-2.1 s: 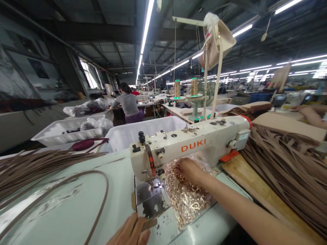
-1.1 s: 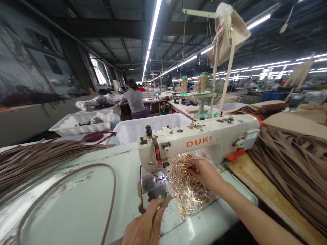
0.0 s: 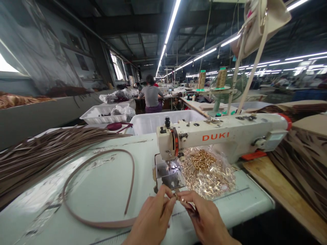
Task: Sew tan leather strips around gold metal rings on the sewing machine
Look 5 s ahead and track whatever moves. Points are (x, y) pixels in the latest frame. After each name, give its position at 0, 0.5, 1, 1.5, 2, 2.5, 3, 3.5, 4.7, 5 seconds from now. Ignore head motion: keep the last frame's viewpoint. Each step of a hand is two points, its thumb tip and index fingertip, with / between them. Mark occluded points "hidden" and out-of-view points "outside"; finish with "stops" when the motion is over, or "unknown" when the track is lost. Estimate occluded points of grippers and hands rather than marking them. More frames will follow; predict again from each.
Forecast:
tan leather strip: (66, 184) (64, 188) (70, 183) (73, 178) (78, 165) (80, 165) (96, 157) (106, 152) (102, 154) (103, 156)
gold metal ring clasp: (179, 197) (184, 205) (182, 209) (176, 203) hidden hidden hidden (170, 175) (170, 173) (170, 172)
metal thread snips: (192, 210) (203, 198) (200, 210) (191, 206) hidden hidden hidden hidden hidden hidden
left hand: (173, 197)/(174, 200) (176, 208)/(174, 213) (173, 211)/(177, 221) (171, 203)/(175, 208) (166, 177)/(167, 179) (164, 184)/(171, 181) (165, 170)/(170, 170) (164, 170)/(172, 168) (164, 170)/(171, 169) (164, 166)/(169, 167)
right hand: (187, 206)/(179, 202) (189, 202)/(185, 206) (181, 216)/(179, 209) (178, 204)/(181, 208) (171, 176)/(172, 177) (174, 178)/(172, 180) (176, 173)/(172, 172) (176, 174)/(173, 172) (184, 166)/(182, 169) (178, 167)/(177, 167)

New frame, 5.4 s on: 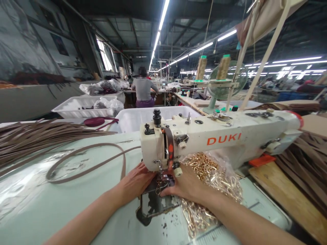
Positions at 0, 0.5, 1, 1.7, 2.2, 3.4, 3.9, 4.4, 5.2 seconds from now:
tan leather strip: (56, 164) (42, 161) (40, 160) (21, 174) (15, 176) (23, 175) (56, 177) (64, 174) (72, 170)
left hand: (156, 176)/(161, 178) (154, 180)/(159, 176) (154, 178)/(159, 175) (155, 180)/(158, 178) (153, 177)/(157, 176) (155, 177)/(157, 176) (159, 217)/(167, 197) (162, 222)/(164, 198) (156, 180)/(154, 188)
right hand: (162, 195)/(165, 175) (174, 192)/(163, 182) (173, 193)/(165, 192) (170, 177)/(169, 177) (170, 173)/(167, 175) (172, 176)/(170, 179) (165, 183)/(167, 172) (168, 188)/(165, 182) (166, 184)/(163, 182)

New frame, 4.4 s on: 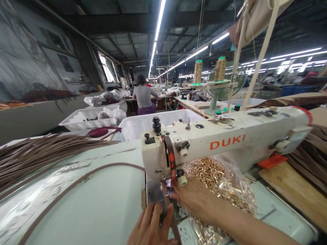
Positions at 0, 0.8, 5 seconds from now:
tan leather strip: (66, 191) (74, 186) (105, 197)
left hand: (169, 238)/(170, 209) (160, 190)/(159, 199) (165, 226)/(171, 216)
right hand: (173, 198)/(170, 191) (171, 195)/(168, 192) (178, 203)/(178, 205)

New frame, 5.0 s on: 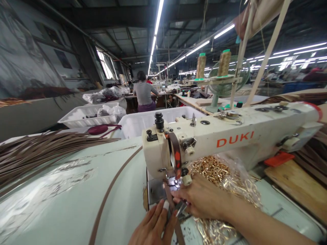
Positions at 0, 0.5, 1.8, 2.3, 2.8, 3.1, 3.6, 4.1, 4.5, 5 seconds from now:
tan leather strip: (106, 196) (111, 200) (170, 197) stops
metal thread snips: (181, 208) (181, 209) (181, 209) (181, 210) (182, 213) stops

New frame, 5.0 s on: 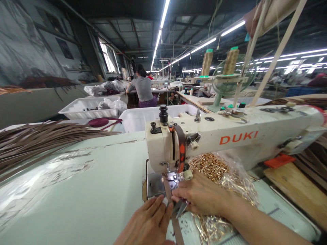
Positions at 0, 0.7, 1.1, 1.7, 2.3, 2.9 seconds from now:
tan leather strip: (169, 192) (169, 192) (168, 191) (164, 179) stops
metal thread snips: (181, 208) (181, 208) (180, 205) (180, 203) stops
left hand: outside/(174, 204) (179, 233)/(174, 204) (171, 199)/(171, 197) (165, 190)/(162, 174) (165, 182)/(167, 173) (163, 181)/(167, 175)
right hand: (181, 203)/(181, 203) (179, 200)/(180, 202) (180, 198)/(181, 201) (177, 195)/(182, 197) (180, 194)/(178, 193) (180, 195)/(179, 195)

